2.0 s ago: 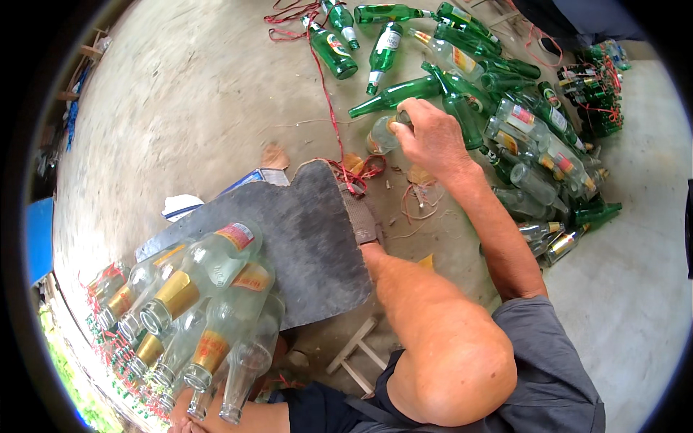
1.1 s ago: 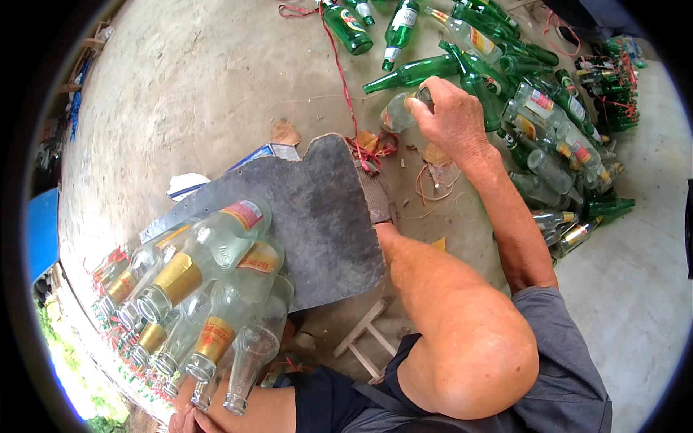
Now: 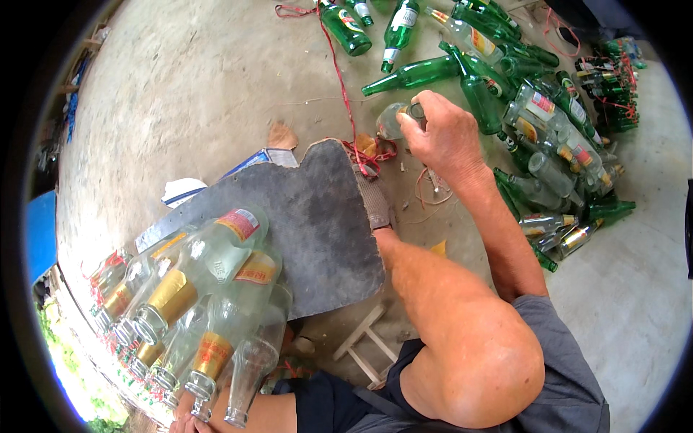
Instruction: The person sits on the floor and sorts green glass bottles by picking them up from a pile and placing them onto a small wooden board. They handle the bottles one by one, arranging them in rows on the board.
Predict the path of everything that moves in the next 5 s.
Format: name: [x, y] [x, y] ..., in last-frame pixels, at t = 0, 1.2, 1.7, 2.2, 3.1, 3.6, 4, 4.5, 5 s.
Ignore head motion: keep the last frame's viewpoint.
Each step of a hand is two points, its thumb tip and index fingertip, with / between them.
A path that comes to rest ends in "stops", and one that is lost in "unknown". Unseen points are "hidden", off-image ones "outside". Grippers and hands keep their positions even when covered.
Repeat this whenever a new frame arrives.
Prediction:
plain green glass bottle: [480, 97] [473, 84] [494, 103] [521, 140] [529, 151] [528, 150] [519, 144] stops
right hand: [405, 118]/[423, 110] [469, 97]/[485, 82] [482, 104]/[500, 87] [502, 138]/[520, 130] [507, 146]/[530, 144] [506, 147]/[527, 148] [513, 170]/[529, 168] [426, 94]/[421, 77] [402, 86]/[395, 80]

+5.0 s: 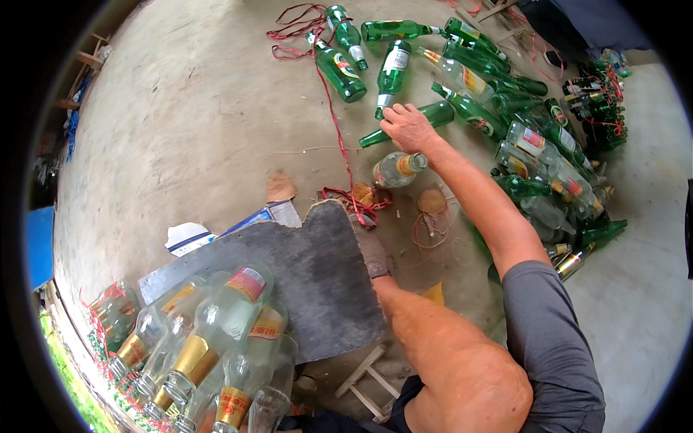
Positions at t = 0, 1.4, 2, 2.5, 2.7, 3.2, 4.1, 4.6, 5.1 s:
plain green glass bottle: [412, 122] [502, 130] [496, 128] stops
green bottle with white labels: [392, 75] [392, 75] [392, 75] [392, 75] [392, 75] [393, 77] [476, 122] [479, 115] [479, 110]
right hand: [396, 132]/[389, 126] [507, 125]/[516, 122] [507, 140]/[514, 138] [404, 112]/[396, 103] [377, 116]/[369, 105] [392, 124]/[393, 118] [505, 103]/[506, 98] [510, 102]/[514, 97] [498, 97]/[504, 82]

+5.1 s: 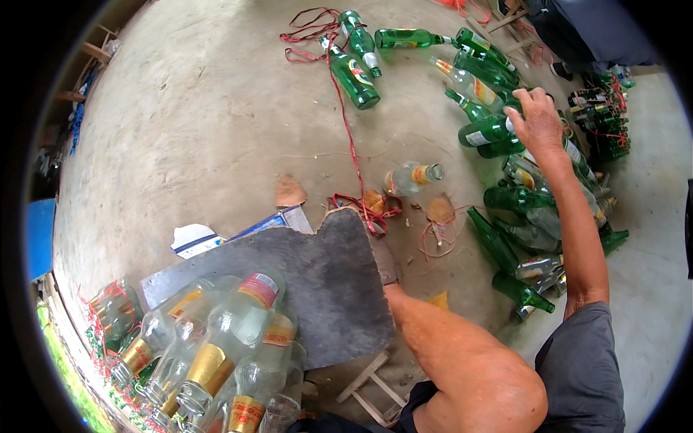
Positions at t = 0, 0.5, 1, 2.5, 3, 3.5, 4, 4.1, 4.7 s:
green bottle with red and yellow label: [352, 77] [352, 77] [352, 73] [401, 119] [420, 147] [434, 142] [458, 101] [461, 103] [466, 103]
right hand: [508, 108]/[514, 95] [382, 120]/[365, 102] [376, 120]/[359, 105] [427, 165]/[411, 153] [426, 157]/[432, 142] [424, 135]/[436, 123] [459, 98]/[474, 89] [463, 96]/[478, 88] [481, 88]/[499, 82]

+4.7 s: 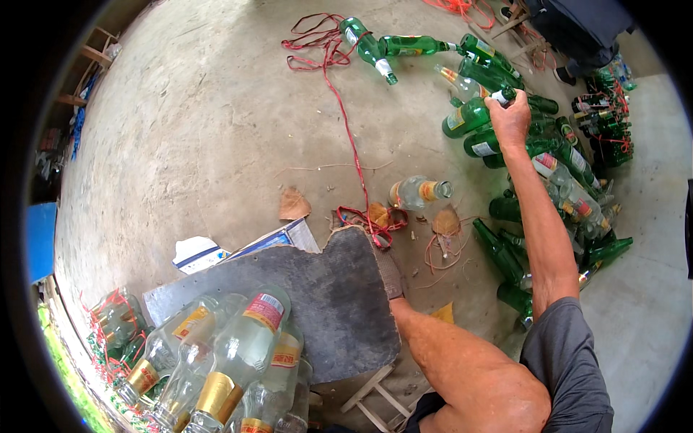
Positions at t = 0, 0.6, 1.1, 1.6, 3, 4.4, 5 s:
green bottle with white labels: [367, 48] [367, 48] [367, 48] [368, 47] [391, 84] [396, 115] [410, 31]
right hand: [488, 98]/[506, 91] [476, 83]/[481, 64] [403, 105]/[392, 87] [397, 107]/[390, 88] [424, 143]/[420, 134] [446, 142]/[451, 131] [431, 46]/[441, 43]

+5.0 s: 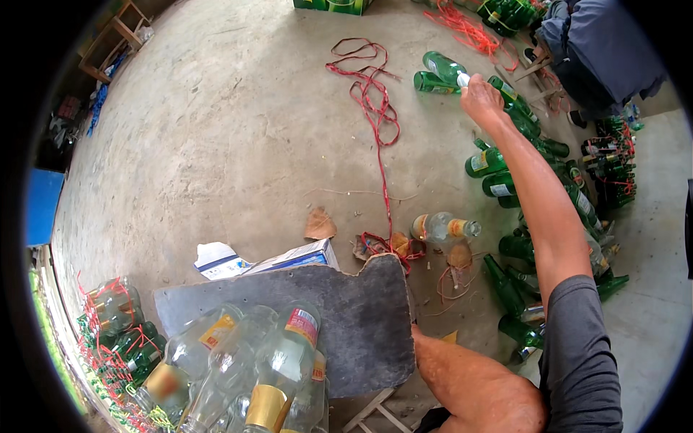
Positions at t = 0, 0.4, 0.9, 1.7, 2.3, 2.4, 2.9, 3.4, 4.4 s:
green bottle with white labels: [446, 70] [460, 89] [457, 91] [466, 144] [486, 182] [489, 187] [498, 189] stops
green bottle with round red logo label: [440, 84] [440, 84] [440, 84] [440, 84] [440, 84] [440, 84] [440, 84] [440, 84] [452, 102]
right hand: [465, 88]/[474, 86] [484, 108]/[493, 106] [480, 107]/[487, 104] [494, 154]/[503, 154] [507, 174]/[519, 173] [511, 181]/[521, 179] [521, 186]/[527, 180] [525, 183]/[533, 168] [450, 143]/[455, 128]

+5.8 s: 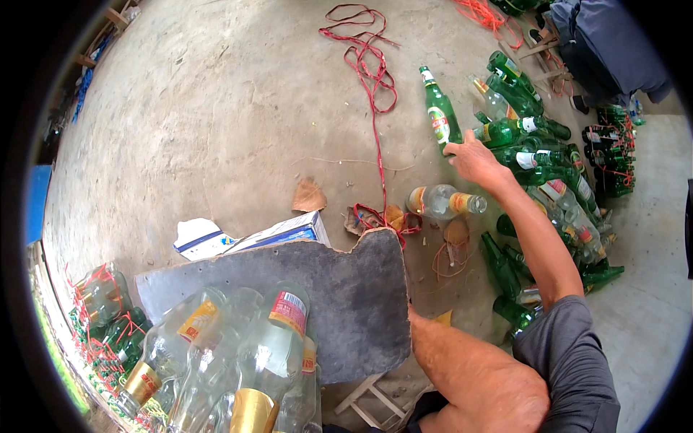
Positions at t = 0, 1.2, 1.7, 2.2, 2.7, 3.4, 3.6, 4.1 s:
clear glass bottle with yellow label: [444, 202] [444, 202] [444, 202] [444, 202] [444, 202] [443, 201] [437, 204] [489, 259]
green bottle with round red logo label: [441, 113] [445, 151] [480, 179] [514, 189] [518, 191] [531, 201] stops
right hand: [452, 160]/[448, 150] [432, 141]/[440, 128] [475, 176]/[487, 166] [519, 187]/[531, 184] [522, 188]/[534, 189] [458, 203]/[472, 190] [455, 206]/[467, 199] [508, 263]/[515, 263]

